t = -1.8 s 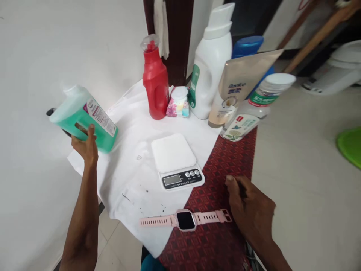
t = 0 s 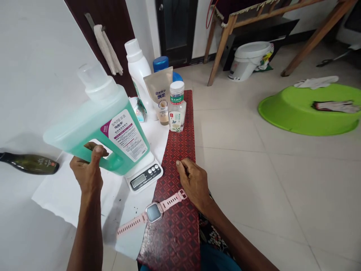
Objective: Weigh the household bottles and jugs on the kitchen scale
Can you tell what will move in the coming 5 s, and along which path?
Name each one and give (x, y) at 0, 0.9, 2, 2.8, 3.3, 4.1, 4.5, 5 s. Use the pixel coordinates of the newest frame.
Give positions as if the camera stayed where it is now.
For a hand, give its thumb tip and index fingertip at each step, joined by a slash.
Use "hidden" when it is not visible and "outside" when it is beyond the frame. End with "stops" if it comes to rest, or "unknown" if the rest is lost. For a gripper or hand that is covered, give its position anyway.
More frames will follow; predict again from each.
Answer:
translucent jug of green detergent: (104, 128) hidden (97, 121) (111, 110) stops
dark olive pump bottle: (33, 163) (33, 163) (33, 163) (33, 163) (34, 165) (92, 152) (122, 142) (124, 142)

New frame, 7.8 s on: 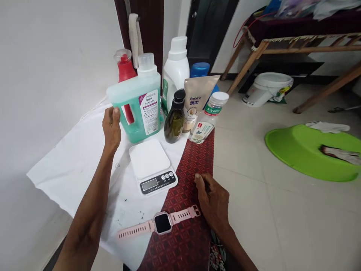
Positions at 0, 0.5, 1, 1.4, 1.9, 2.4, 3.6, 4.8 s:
translucent jug of green detergent: (138, 104) (139, 104) (124, 90) (138, 123) (151, 129) (143, 130) (142, 132) (22, 127)
left hand: (115, 108)/(120, 113) (125, 95)/(121, 111) (98, 85)/(87, 108) (95, 117)/(91, 139) (118, 119)/(112, 138) (77, 140)/(89, 140) (122, 129)/(116, 146) (30, 117)/(24, 130)
right hand: (196, 175)/(199, 191) (195, 174)/(197, 189) (197, 173)/(199, 188) (197, 175)/(201, 190) (197, 175)/(201, 190) (194, 164)/(198, 179) unknown

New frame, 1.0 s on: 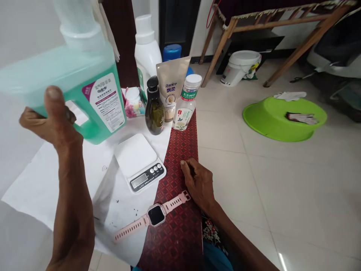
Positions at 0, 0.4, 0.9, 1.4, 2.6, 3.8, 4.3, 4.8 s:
translucent jug of green detergent: (79, 87) (92, 124) (109, 128) (102, 130) (106, 132) outside outside outside
red detergent jug: (87, 60) (87, 60) (87, 60) (87, 60) (87, 60) (87, 60) (87, 60) (84, 84)
left hand: (45, 85)/(43, 114) (34, 125)/(51, 151) (70, 122)/(79, 145) (25, 156)/(53, 151) (85, 133)/(89, 152) outside unknown
right hand: (182, 160)/(186, 174) (182, 162)/(189, 176) (182, 162)/(188, 176) (177, 152)/(184, 166) unknown

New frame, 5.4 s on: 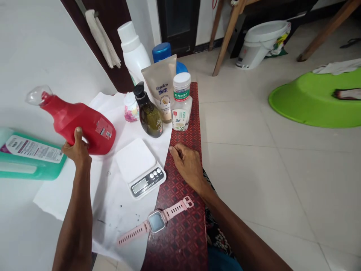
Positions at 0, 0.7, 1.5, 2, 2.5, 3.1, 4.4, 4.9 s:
red detergent jug: (82, 126) (46, 166) (104, 143) (103, 146) (91, 149) (26, 181) (28, 169) (28, 169)
colorful pack of wet wipes: (131, 108) (131, 108) (131, 108) (131, 108) (131, 108) (131, 108) (124, 103) (124, 111)
left hand: (79, 128)/(80, 141) (42, 179)/(46, 197) (97, 157)/(91, 180) (76, 172)/(80, 170) (91, 161)/(89, 172) (26, 181)/(28, 196) (138, 110)/(125, 100) (125, 114)/(117, 115)

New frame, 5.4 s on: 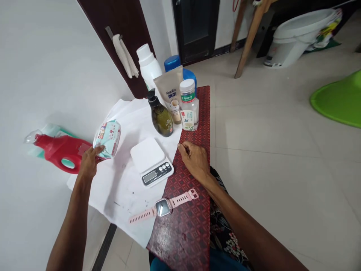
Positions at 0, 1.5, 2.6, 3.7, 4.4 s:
dark olive pump bottle: (161, 117) (161, 117) (161, 117) (131, 137) (136, 141)
colorful pack of wet wipes: hidden (142, 149) (99, 136) stops

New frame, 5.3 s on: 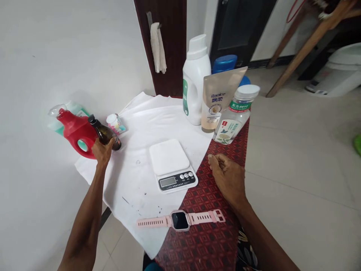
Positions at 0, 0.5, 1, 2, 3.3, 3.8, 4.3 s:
clear plastic bottle with white cap and green label: (235, 116) (235, 116) (237, 114) (158, 135) (111, 141) (100, 143) (110, 138)
left hand: (114, 138)/(105, 140) (120, 135)/(101, 137) (239, 132)/(219, 118) (170, 146)/(156, 140) (128, 148)/(116, 147) (111, 146)/(99, 151) (149, 129)/(128, 122)
right hand: (210, 155)/(213, 168) (213, 154)/(217, 167) (211, 154)/(207, 160) (212, 155)/(216, 167) (210, 156)/(214, 169) (209, 155)/(213, 168) (213, 153)/(216, 166)

